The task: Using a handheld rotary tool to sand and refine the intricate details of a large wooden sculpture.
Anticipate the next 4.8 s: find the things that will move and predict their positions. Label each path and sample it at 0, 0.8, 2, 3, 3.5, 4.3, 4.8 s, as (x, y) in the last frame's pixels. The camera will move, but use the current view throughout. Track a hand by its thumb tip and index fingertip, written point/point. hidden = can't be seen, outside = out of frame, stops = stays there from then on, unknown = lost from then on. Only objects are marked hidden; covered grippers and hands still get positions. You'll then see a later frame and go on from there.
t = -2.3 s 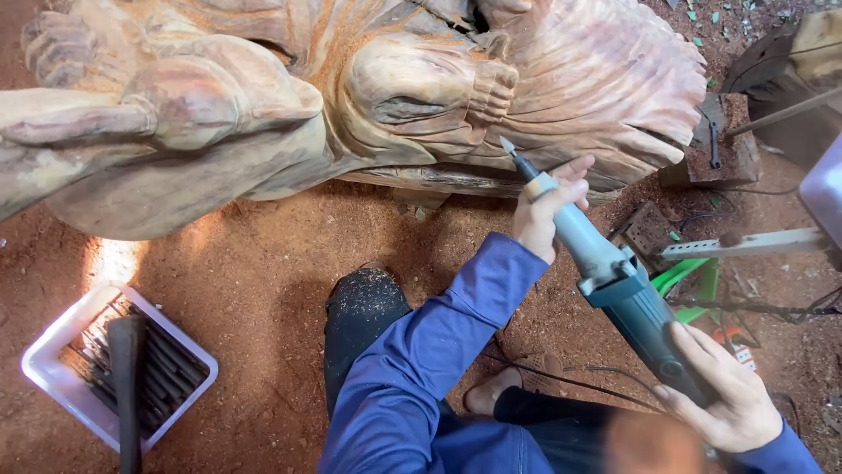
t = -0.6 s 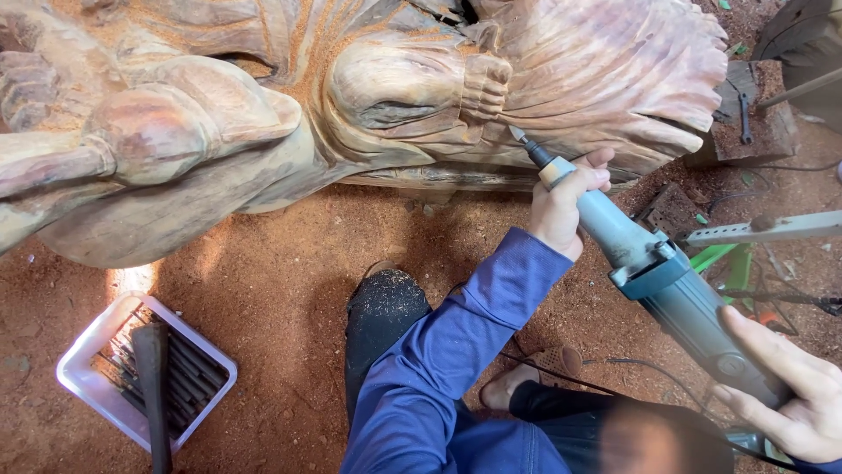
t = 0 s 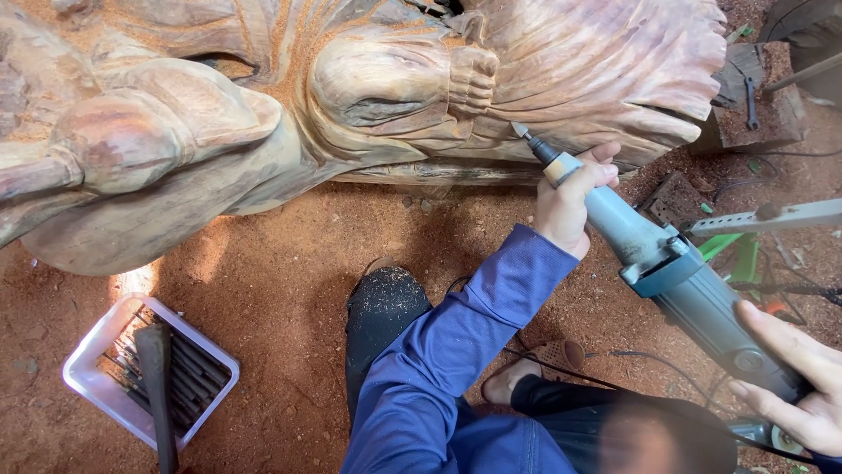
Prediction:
teal and gray rotary die grinder: (660, 262) (685, 265) (655, 257) (709, 253) (722, 253) (573, 276) (523, 248)
left hand: (611, 172)/(614, 151) (635, 174)/(635, 154) (601, 167)/(615, 144) (658, 164)/(665, 143) (669, 166)/(676, 146) (604, 212)/(593, 177) (545, 197)/(544, 171)
right hand: (739, 388)/(745, 305) (760, 392)/(766, 307) (738, 388)/(738, 309) (789, 366)/(792, 291) (796, 286)/(781, 305) (562, 365)/(606, 303) (517, 326)/(557, 271)

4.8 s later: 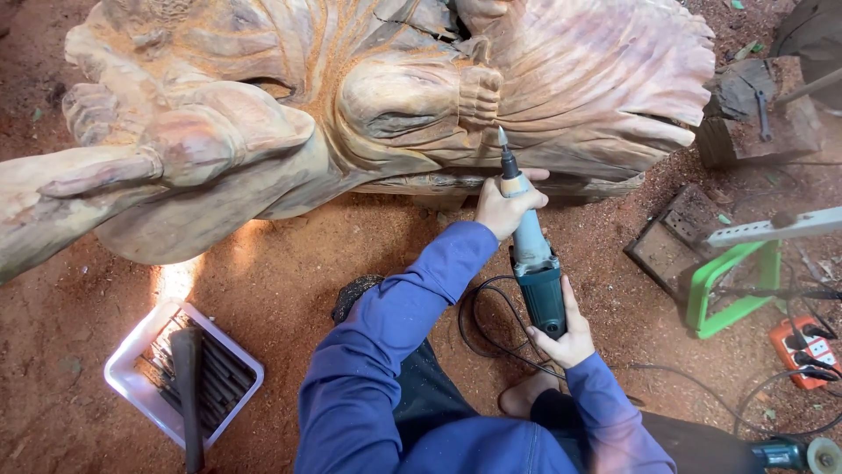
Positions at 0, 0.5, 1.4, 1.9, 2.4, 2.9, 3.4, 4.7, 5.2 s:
teal and gray rotary die grinder: (533, 253) (543, 252) (553, 253) (537, 263) (521, 278) (515, 271) (525, 280) (531, 291) (556, 257)
left hand: (550, 203)/(549, 179) (559, 205)/(552, 182) (578, 202)/(576, 185) (553, 222)/(546, 203) (538, 220)/(533, 194) (530, 208)/(517, 200) (547, 225)/(537, 206) (516, 233)/(512, 233) (516, 199)/(514, 195)
right hand: (530, 332)/(568, 277) (532, 325)/(573, 274) (539, 323)/(582, 272) (538, 333)/(570, 280) (513, 346)/(549, 290) (509, 342)/(545, 285) (514, 347)/(550, 294) outside/(544, 464) (634, 345)/(633, 273)

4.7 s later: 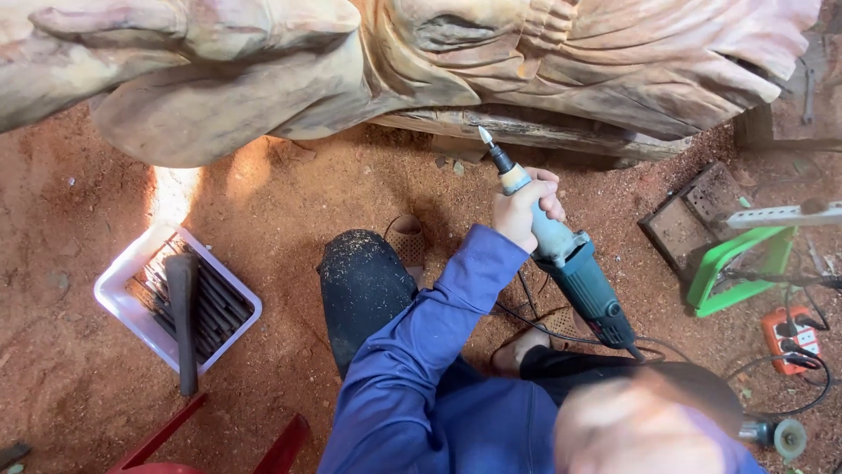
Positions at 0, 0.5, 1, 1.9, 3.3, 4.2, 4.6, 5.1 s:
teal and gray rotary die grinder: (562, 248) (592, 215) (526, 224) (528, 220) (633, 225) (637, 178) (631, 207) (614, 203)
left hand: (556, 184)/(552, 184) (567, 144)/(564, 140) (524, 153)/(515, 117) (536, 152)/(519, 119) (613, 152)/(620, 138) (574, 98)/(583, 96) (586, 127)/(599, 95) (565, 131)/(576, 135)
right hand: (615, 447)/(585, 416) (651, 314)/(664, 243) (539, 310)/(568, 263) (538, 305)/(567, 259) (696, 333)/(705, 269) (724, 294)/(724, 218) (705, 323)/(713, 252) (702, 326)/(696, 252)

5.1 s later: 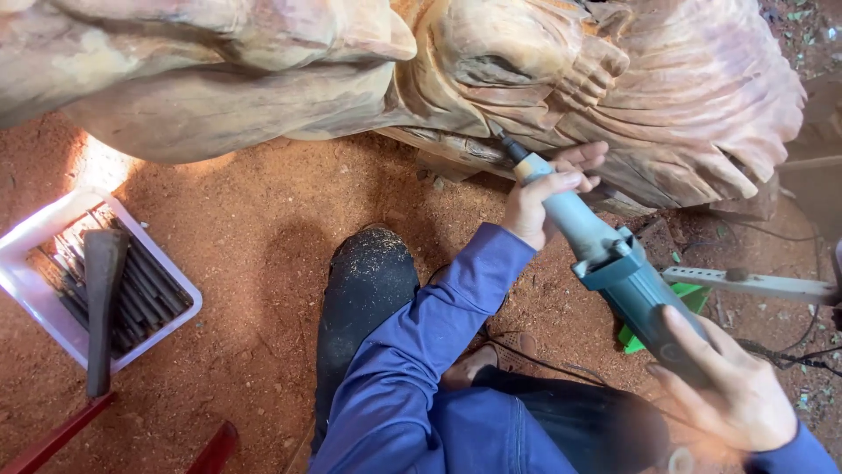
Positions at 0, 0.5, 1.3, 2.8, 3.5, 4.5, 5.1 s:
teal and gray rotary die grinder: (608, 258) (584, 247) (589, 244) (595, 253) (599, 263) (567, 237) (561, 239)
left hand: (576, 182)/(585, 188) (563, 176)/(557, 182) (563, 171)/(567, 170) (574, 180)/(575, 176) (583, 185)/(571, 187) (563, 170)/(550, 174) (559, 169)/(549, 175)
right hand: (666, 381)/(673, 314) (620, 346)/(636, 293) (625, 342)/(641, 287) (628, 356)/(646, 303) (630, 367)/(651, 314) (593, 320)/(609, 277) (583, 319)/(601, 276)

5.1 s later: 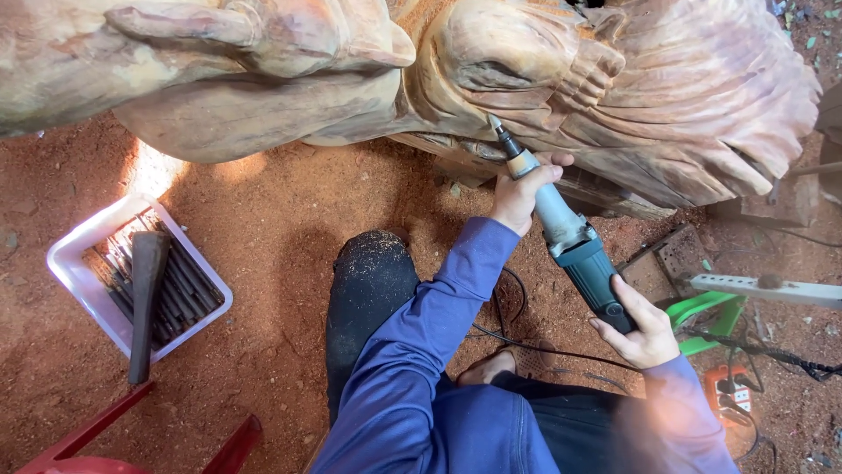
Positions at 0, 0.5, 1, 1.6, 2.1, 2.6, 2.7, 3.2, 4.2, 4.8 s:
teal and gray rotary die grinder: (571, 240) (580, 254) (568, 246) (565, 239) (563, 237) (581, 266) (597, 267) (609, 251) (631, 256) (645, 279)
left hand: (565, 170)/(556, 175) (576, 184)/(570, 181) (565, 179)/(554, 181) (565, 176)/(555, 179) (563, 176)/(554, 175) (585, 199)/(580, 193) (592, 200)/(597, 181) (573, 169)/(586, 161) (598, 171)/(608, 168) (624, 203)/(631, 199)
right hand: (597, 321)/(614, 278) (596, 343)/(622, 299) (591, 328)/(612, 285) (585, 317)/(604, 277) (583, 316)/(602, 278) (591, 357)/(622, 318) (614, 366)/(644, 324) (657, 362)/(675, 301) (680, 372)/(700, 305) (674, 391)/(702, 338)

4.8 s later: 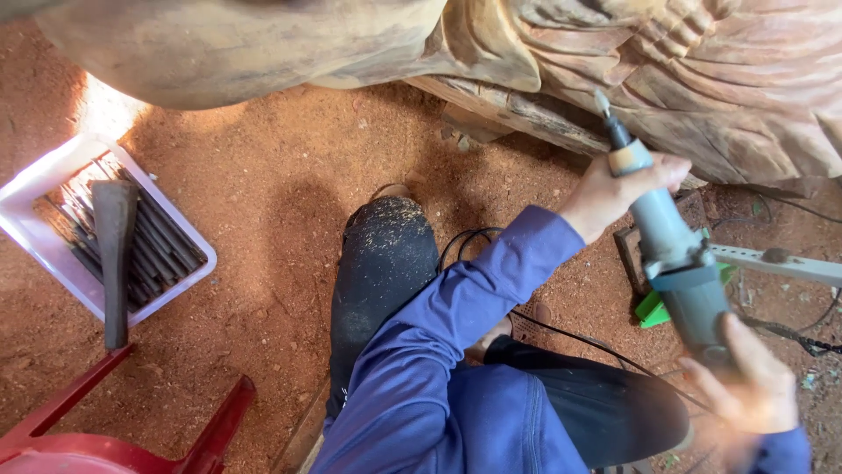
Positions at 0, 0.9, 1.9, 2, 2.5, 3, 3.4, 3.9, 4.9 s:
teal and gray rotary die grinder: (676, 255) (555, 214) (559, 236) (556, 238) (539, 214) (562, 238) (590, 238) (586, 246) (584, 283)
left hand: (677, 174)/(681, 168) (584, 150)/(567, 146) (607, 185)/(604, 157) (604, 191)/(605, 164) (575, 163)/(569, 129) (609, 198)/(613, 178) (621, 184)/(611, 191) (621, 189)/(623, 168) (608, 212)/(610, 209)
right hand: (684, 365)/(723, 317) (545, 293)/(590, 249) (525, 308)/(581, 269) (522, 304)/(578, 264) (521, 288)/(566, 241) (531, 297)/(581, 258) (592, 314)/(619, 254) (583, 320)/(604, 257) (711, 415)/(711, 412)

